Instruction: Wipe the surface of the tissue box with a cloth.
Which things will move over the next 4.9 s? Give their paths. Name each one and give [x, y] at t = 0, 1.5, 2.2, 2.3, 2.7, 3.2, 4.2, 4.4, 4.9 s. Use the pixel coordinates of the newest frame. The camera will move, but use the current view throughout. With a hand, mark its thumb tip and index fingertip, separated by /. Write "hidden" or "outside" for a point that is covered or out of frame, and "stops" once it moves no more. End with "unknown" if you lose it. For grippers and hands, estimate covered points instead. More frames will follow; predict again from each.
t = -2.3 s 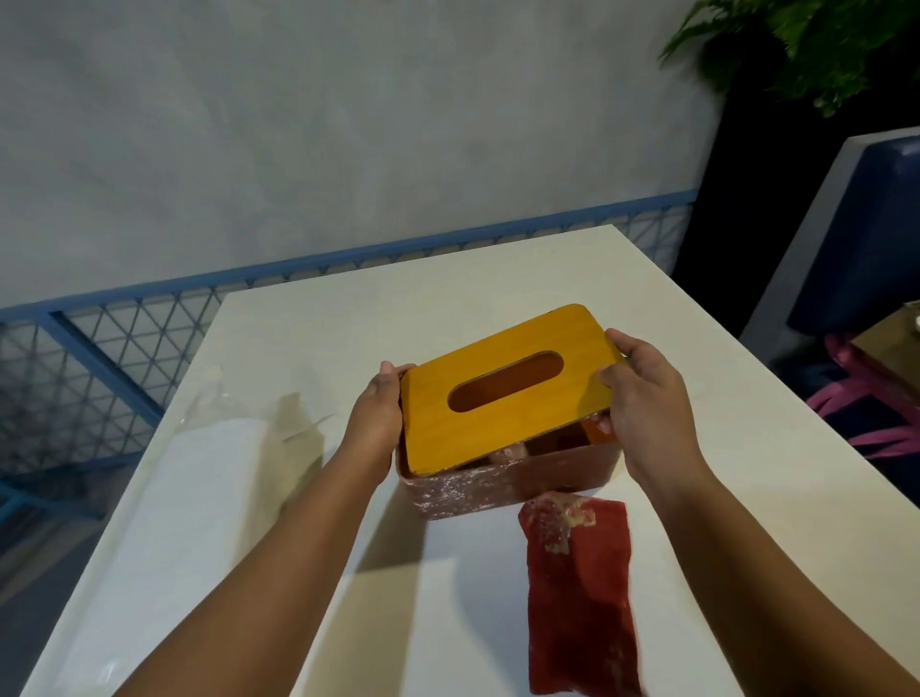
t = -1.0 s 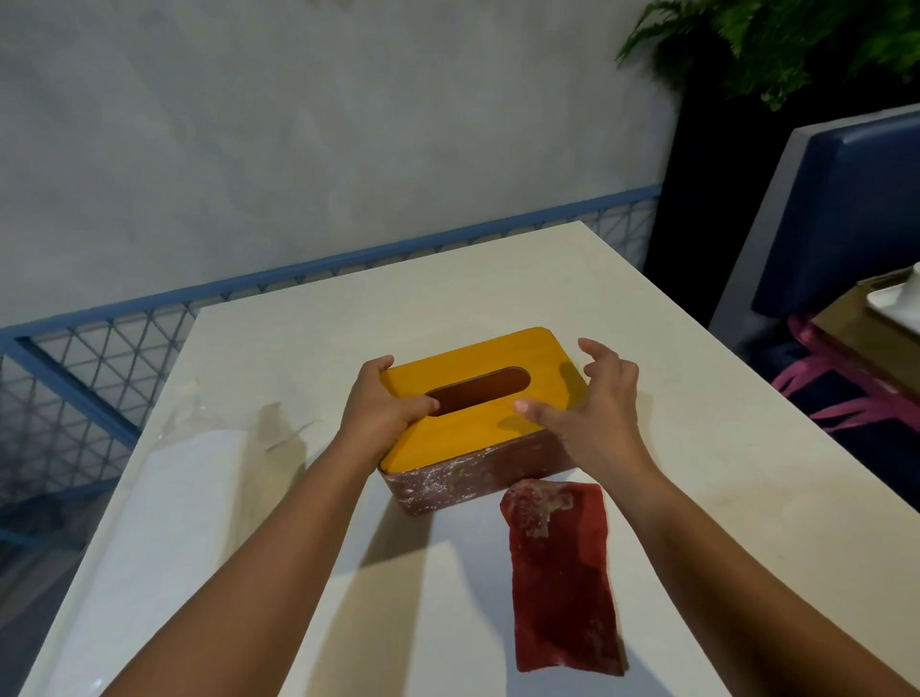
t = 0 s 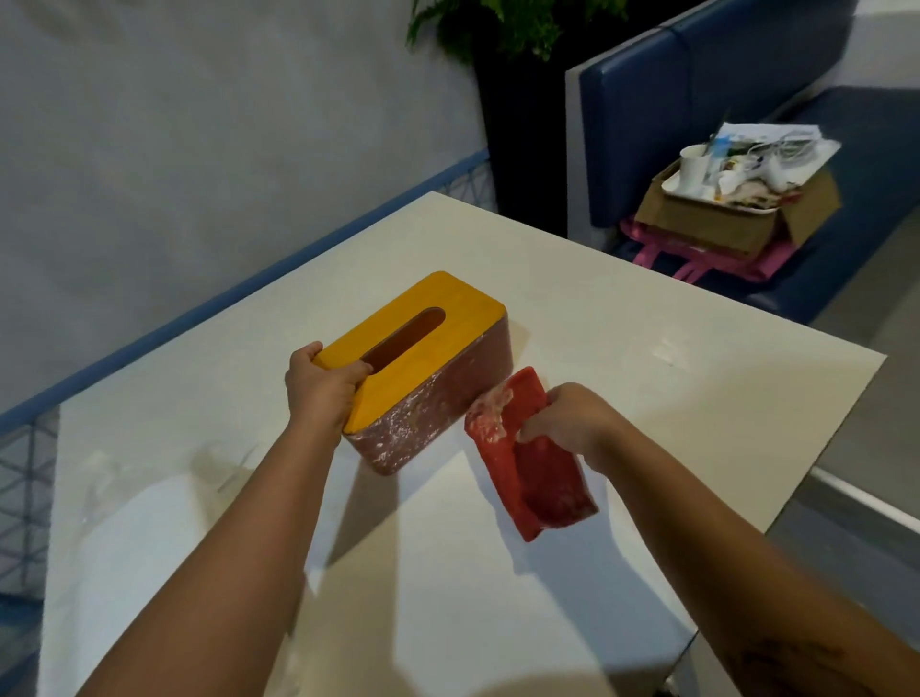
red cloth: [528, 454] [525, 392] [427, 462] [438, 478] [508, 404] [402, 485] [507, 416] [497, 372] [411, 431]
right hand: [517, 438]/[520, 427] [526, 384]/[527, 340] [419, 456]/[403, 422] [436, 465]/[416, 431] [507, 385]/[508, 361] [408, 456]/[384, 436] [505, 417]/[509, 381] [490, 371]/[492, 354] [411, 442]/[401, 419]

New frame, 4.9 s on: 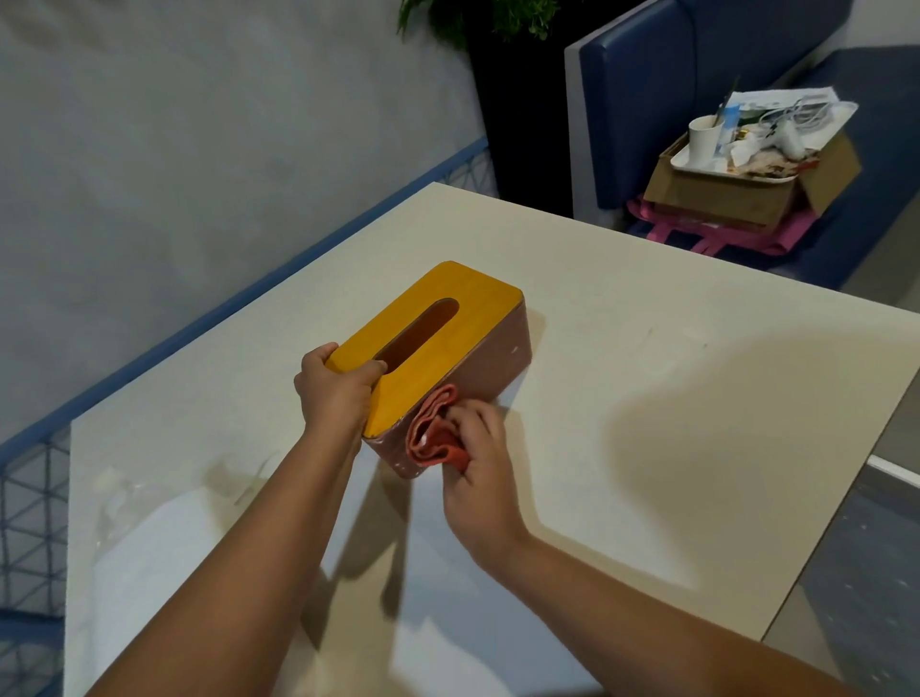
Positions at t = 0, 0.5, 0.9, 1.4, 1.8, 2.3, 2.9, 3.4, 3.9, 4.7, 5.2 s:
red cloth: [436, 431] [469, 477] [547, 358] [441, 448] [573, 387] [551, 357] [606, 330] [494, 413] [447, 489] [392, 444] [467, 510]
right hand: [435, 442]/[423, 419] [470, 464]/[467, 427] [549, 350]/[548, 313] [425, 455]/[422, 414] [577, 384]/[579, 348] [567, 348]/[544, 325] [614, 316]/[603, 301] [482, 415]/[494, 399] [442, 476]/[440, 464] [372, 454]/[359, 426] [473, 481]/[479, 468]

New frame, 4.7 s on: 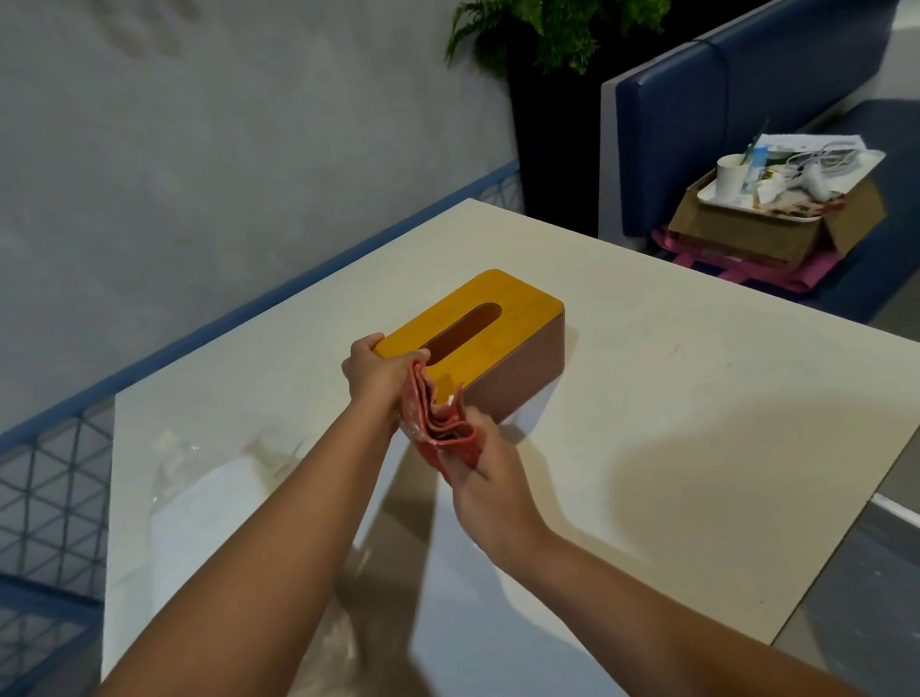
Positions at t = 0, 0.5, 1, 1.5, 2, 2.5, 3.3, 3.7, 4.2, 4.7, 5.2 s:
reddish-brown tissue box: [487, 378] [480, 386] [482, 382] [485, 376] [466, 395] [500, 360] [470, 388] [461, 395] [463, 394] [486, 378] [474, 385]
red cloth: [437, 425] [495, 498] [443, 480] [438, 446] [516, 351] [441, 451] [550, 332] [548, 377] [523, 364] [433, 447] [551, 460]
left hand: [426, 351]/[382, 337] [422, 345]/[376, 333] [424, 343]/[376, 333] [423, 344]/[375, 332] [424, 344]/[375, 333] [424, 347]/[379, 335] [420, 349]/[376, 333] [418, 350]/[377, 334] [417, 351]/[377, 335] [424, 354]/[383, 339] [347, 346]/[339, 357]
right hand: [418, 433]/[408, 406] [504, 470]/[507, 462] [468, 448]/[468, 428] [452, 438]/[453, 419] [515, 370]/[500, 332] [447, 422]/[439, 396] [544, 340]/[535, 322] [553, 369]/[558, 339] [507, 369]/[513, 340] [423, 438]/[420, 410] [567, 434]/[546, 409]

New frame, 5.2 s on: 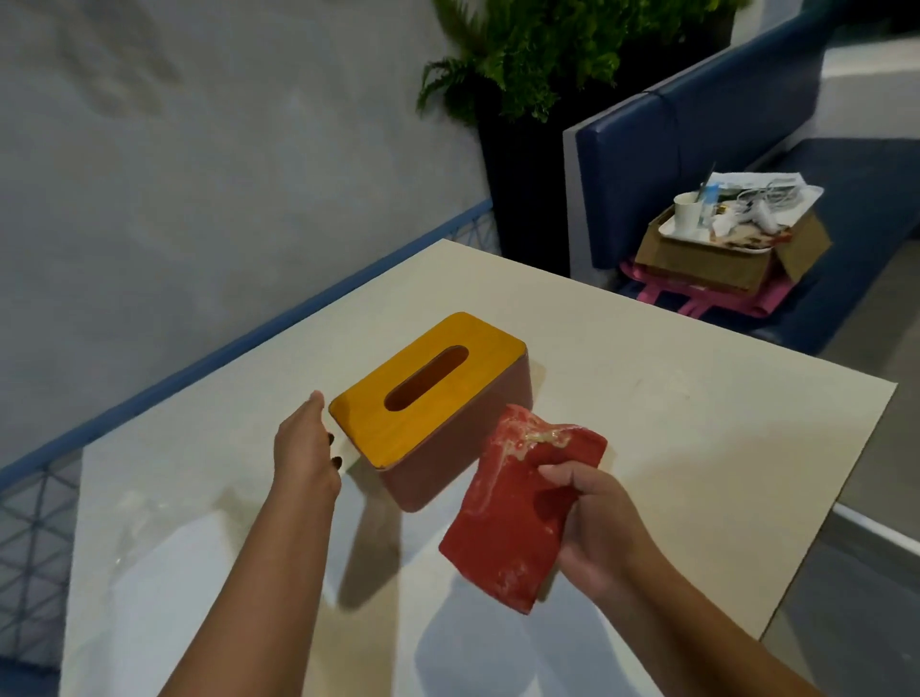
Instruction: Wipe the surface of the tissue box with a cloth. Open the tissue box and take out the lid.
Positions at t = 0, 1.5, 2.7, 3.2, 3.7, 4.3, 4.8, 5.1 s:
red cloth: [517, 503] [737, 347] [723, 377] [687, 366] [685, 376] [674, 353] stops
left hand: [318, 395]/[312, 404] [746, 326]/[718, 293] [697, 345]/[668, 319] [715, 359]/[684, 347] [682, 378]/[638, 372] [428, 421]/[320, 417] [436, 438]/[349, 417] [433, 439]/[364, 421]
right hand: [531, 477]/[513, 451] [755, 292]/[742, 300] [731, 343]/[709, 310] [727, 356]/[710, 366] [674, 366]/[641, 325] [430, 408]/[412, 392] [392, 419]/[371, 399] [386, 418]/[369, 402]

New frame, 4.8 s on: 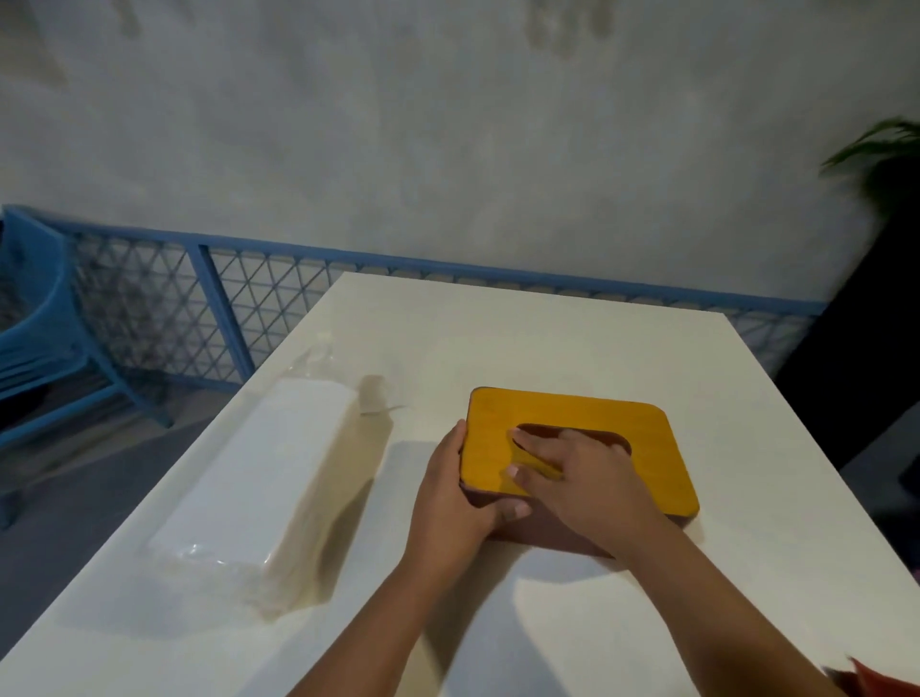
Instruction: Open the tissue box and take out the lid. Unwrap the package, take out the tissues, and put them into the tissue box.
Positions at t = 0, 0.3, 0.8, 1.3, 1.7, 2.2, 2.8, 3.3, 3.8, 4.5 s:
yellow slotted lid: [575, 447] [573, 448] [631, 419] [830, 508] [797, 547] [774, 546] [752, 513] stops
reddish-brown tissue box: [563, 509] [560, 510] [564, 486] [563, 479] stops
clear plastic tissue package: [266, 486] [266, 486] [266, 486] [266, 486] [266, 486] [266, 486] [266, 486] [266, 486] [284, 476] [280, 453]
left hand: [530, 502]/[481, 417] [527, 501]/[486, 434] [529, 496]/[471, 414] [724, 526]/[709, 462] [818, 617]/[790, 541] [791, 605]/[778, 545] [814, 592]/[780, 542] [426, 463]/[420, 426] [242, 415]/[232, 387] [236, 419]/[235, 410]
right hand: [510, 452]/[512, 417] [506, 447]/[508, 416] [565, 425]/[562, 383] [781, 515]/[772, 471] [776, 586]/[749, 550] [770, 574]/[739, 532] [782, 532]/[751, 500] [543, 486]/[528, 441] [297, 441]/[335, 400] [278, 443]/[311, 411]

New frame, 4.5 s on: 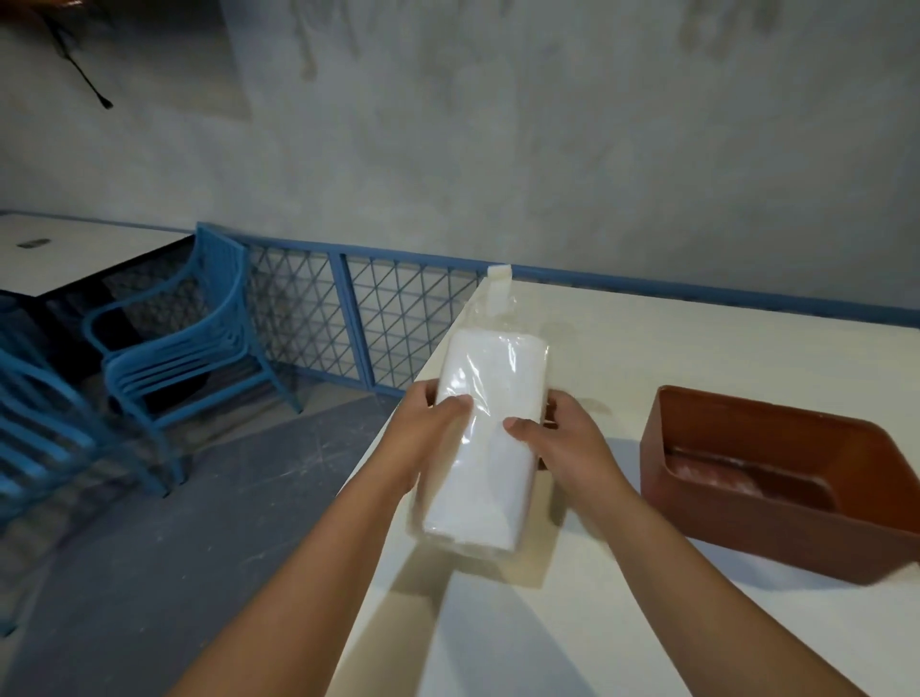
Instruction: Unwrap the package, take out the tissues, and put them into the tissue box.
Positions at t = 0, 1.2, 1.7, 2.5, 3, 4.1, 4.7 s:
clear plastic tissue package: [484, 431] hidden [549, 463] [551, 469] [561, 479] [548, 465] [505, 427]
stack of white tissues: hidden hidden hidden hidden hidden [543, 398] [489, 368]
right hand: [504, 420]/[520, 395] [618, 383]/[597, 384] [607, 371]/[547, 363] [582, 380]/[531, 391] [554, 415]/[544, 395] [545, 419]/[531, 366] [523, 364]/[487, 316]

